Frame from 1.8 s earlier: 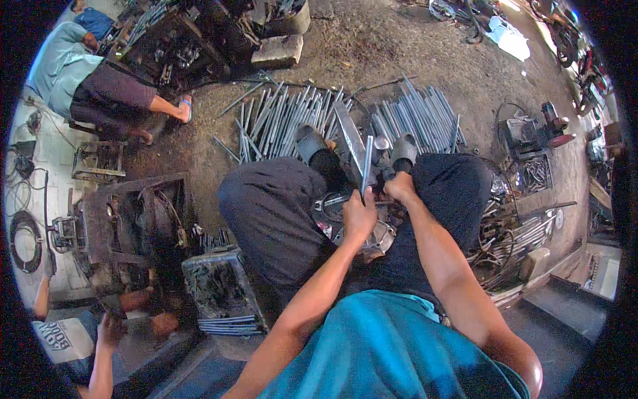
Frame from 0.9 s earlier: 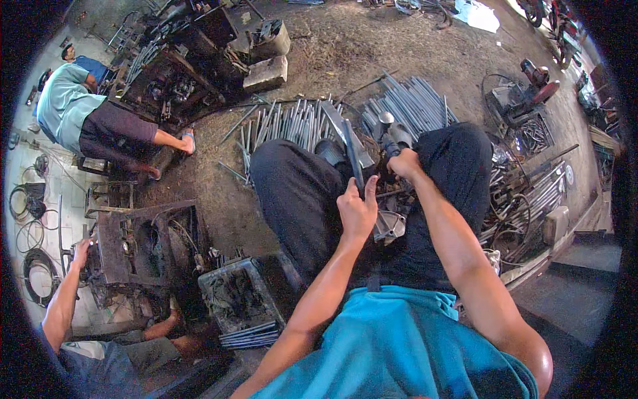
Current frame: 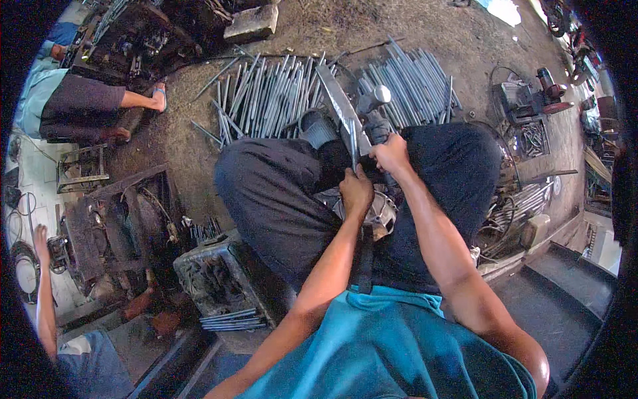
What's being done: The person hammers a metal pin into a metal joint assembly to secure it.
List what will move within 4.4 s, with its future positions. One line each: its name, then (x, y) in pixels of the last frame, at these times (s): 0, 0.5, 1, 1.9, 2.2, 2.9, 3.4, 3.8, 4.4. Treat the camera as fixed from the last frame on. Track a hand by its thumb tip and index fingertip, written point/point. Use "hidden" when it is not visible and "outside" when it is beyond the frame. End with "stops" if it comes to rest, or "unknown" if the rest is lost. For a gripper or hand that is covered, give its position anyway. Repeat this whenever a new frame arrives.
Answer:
metal rod: (355, 156) (356, 158) (358, 160) (354, 157) (357, 168) (362, 169) (371, 173) stops
ball-peen hammer: (376, 120) (373, 117) (365, 128) (377, 108) (373, 120) (379, 115) (376, 126) (382, 135) (382, 132)
left hand: (358, 166)/(354, 174) (362, 167)/(364, 179) (363, 166)/(366, 179) (360, 157)/(372, 172) (364, 170)/(366, 186) (370, 178)/(367, 184) (376, 188)/(372, 187) (372, 179)/(370, 190) (376, 181)/(371, 191)
right hand: (375, 150)/(377, 147) (371, 134)/(378, 126) (372, 153)/(377, 147) (372, 141)/(379, 134) (371, 148)/(376, 138) (372, 150)/(376, 139) (379, 155)/(382, 143) (385, 161)/(387, 151) (383, 154)/(384, 147)

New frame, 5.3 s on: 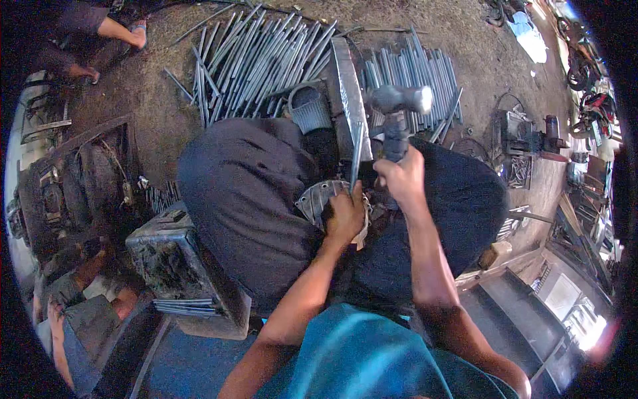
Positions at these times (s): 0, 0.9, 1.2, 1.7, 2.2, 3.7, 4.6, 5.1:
ball-peen hammer: (396, 122) (389, 136) (392, 119) (399, 126) (388, 137) (426, 117) (387, 139) (446, 159)
left hand: (358, 184)/(353, 198) (362, 183)/(354, 190) (357, 184)/(348, 188) (359, 184)/(352, 192) (358, 181)/(356, 191) (355, 180)/(352, 185) (361, 182)/(353, 190) (360, 180)/(359, 189)
right hand: (384, 160)/(388, 158) (380, 164)/(386, 152) (379, 160)/(384, 149) (385, 162)/(392, 154) (378, 166)/(383, 154) (387, 154)/(395, 143) (384, 170)/(389, 163) (403, 164)/(404, 154)

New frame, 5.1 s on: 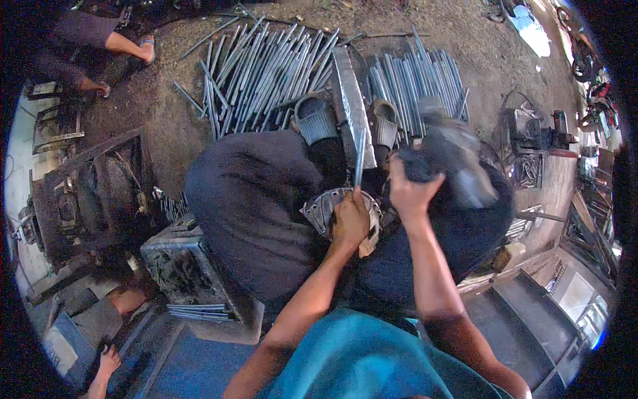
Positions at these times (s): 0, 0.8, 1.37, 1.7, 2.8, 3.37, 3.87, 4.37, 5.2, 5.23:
metal rod: (359, 168) (355, 172) (352, 171) (345, 170) (346, 170) (353, 171) (351, 168) stops
ball-peen hammer: (439, 162) (377, 139) (389, 133) (505, 131) (395, 87) (394, 102) (386, 104) (394, 133) (418, 81) (426, 72)
left hand: (357, 188)/(358, 197) (359, 193)/(352, 199) (356, 193)/(352, 201) (344, 190)/(348, 199) (345, 189)/(347, 196) (358, 188)/(347, 191) stops
right hand: (396, 170)/(397, 160) (374, 174)/(377, 161) (384, 170)/(390, 159) (417, 142)/(423, 137) (412, 132)/(407, 110) (414, 127)/(413, 109) (411, 133)/(406, 114) (412, 145)/(412, 129) (435, 116)/(434, 93) (441, 109)/(440, 84)

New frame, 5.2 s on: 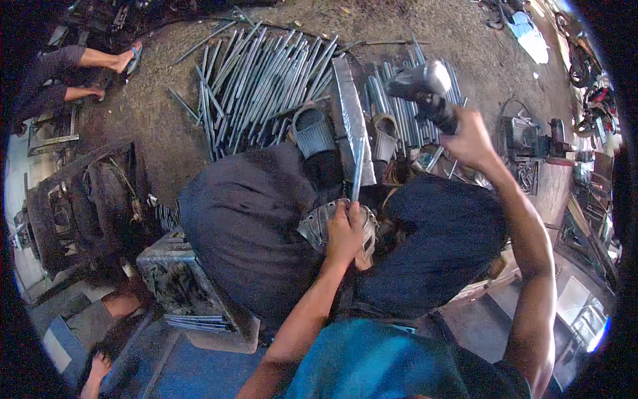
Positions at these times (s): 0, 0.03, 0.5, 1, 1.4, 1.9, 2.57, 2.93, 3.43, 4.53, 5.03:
metal rod: (357, 180) (354, 180) (355, 177) (357, 177) (350, 177) (355, 181) (349, 178) (356, 175) (359, 174) (355, 187) (333, 223)
ball-peen hammer: (429, 98) (438, 90) (389, 119) (414, 135) (525, 47) (446, 79) (453, 50) (392, 141) (418, 134) (389, 155) (371, 172)
left hand: (357, 203)/(352, 207) (356, 204)/(350, 207) (356, 199)/(351, 205) (355, 198)/(359, 209) (344, 198)/(353, 218) (358, 202)/(351, 203) (344, 196)/(353, 214) (350, 196)/(356, 216) (349, 193)/(357, 214) (357, 220)/(358, 233) (347, 261)/(342, 254)
right hand: (444, 135)/(444, 110) (451, 129)/(452, 102) (412, 151)/(412, 138) (406, 158)/(418, 132) (462, 94)/(474, 86) (454, 114)/(465, 95) (432, 114)/(438, 92) (410, 164)/(411, 146) (410, 152)/(421, 130) (379, 197)/(379, 191) (361, 207)/(363, 209)

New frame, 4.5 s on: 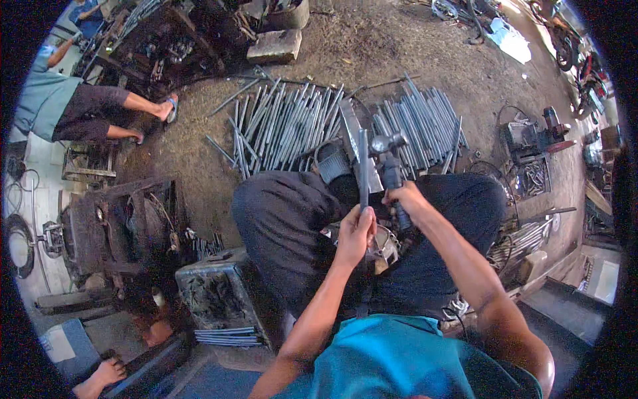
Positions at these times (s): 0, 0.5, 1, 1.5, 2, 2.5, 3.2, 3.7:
metal rod: (364, 185) (348, 203) (362, 203) (371, 213) (356, 231) (353, 234) (372, 215) (420, 227)
ball-peen hammer: (390, 165) (380, 182) (380, 182) (382, 183) (382, 179) (390, 184) (383, 186) (389, 169)
left hand: (368, 208)/(371, 222) (361, 232)/(358, 230) (372, 234)/(371, 233) (377, 224)/(385, 222) (356, 251)/(356, 246) (348, 246)/(348, 216) (372, 206)/(381, 209) (396, 185)/(398, 188)
right hand: (387, 199)/(387, 195) (375, 211)/(377, 214) (376, 208)/(378, 211) (378, 206)/(381, 206) (377, 206)/(382, 204) (383, 211)/(384, 206) (378, 211)/(379, 205) (376, 206)/(376, 201)

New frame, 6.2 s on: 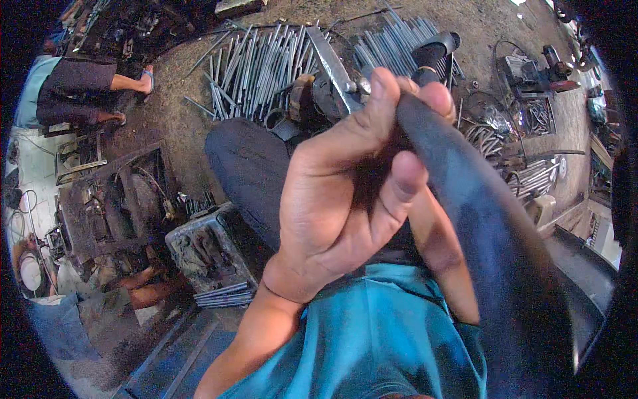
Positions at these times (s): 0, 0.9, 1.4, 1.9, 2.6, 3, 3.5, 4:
metal rod: (464, 185) (363, 178) (339, 144) (348, 130) (350, 122) (339, 145) (342, 120) (342, 127)
ball-peen hammer: (361, 88) (369, 105) (373, 113) (371, 110) (370, 110) (373, 103) (370, 72) (383, 7)
left hand: (357, 83)/(403, 77) (330, 72)/(403, 72) (336, 96)/(374, 93) (347, 93)/(367, 94) (359, 116)/(364, 108) (337, 120)/(347, 132) (344, 130)/(349, 150) (342, 133)/(348, 152)
right hand: (333, 136)/(337, 134) (363, 136)/(365, 135) (360, 136)/(362, 134) (362, 137)/(363, 132) (360, 138)/(359, 134) (366, 133)/(368, 127) (374, 100)/(386, 85) (385, 37)/(403, 13)

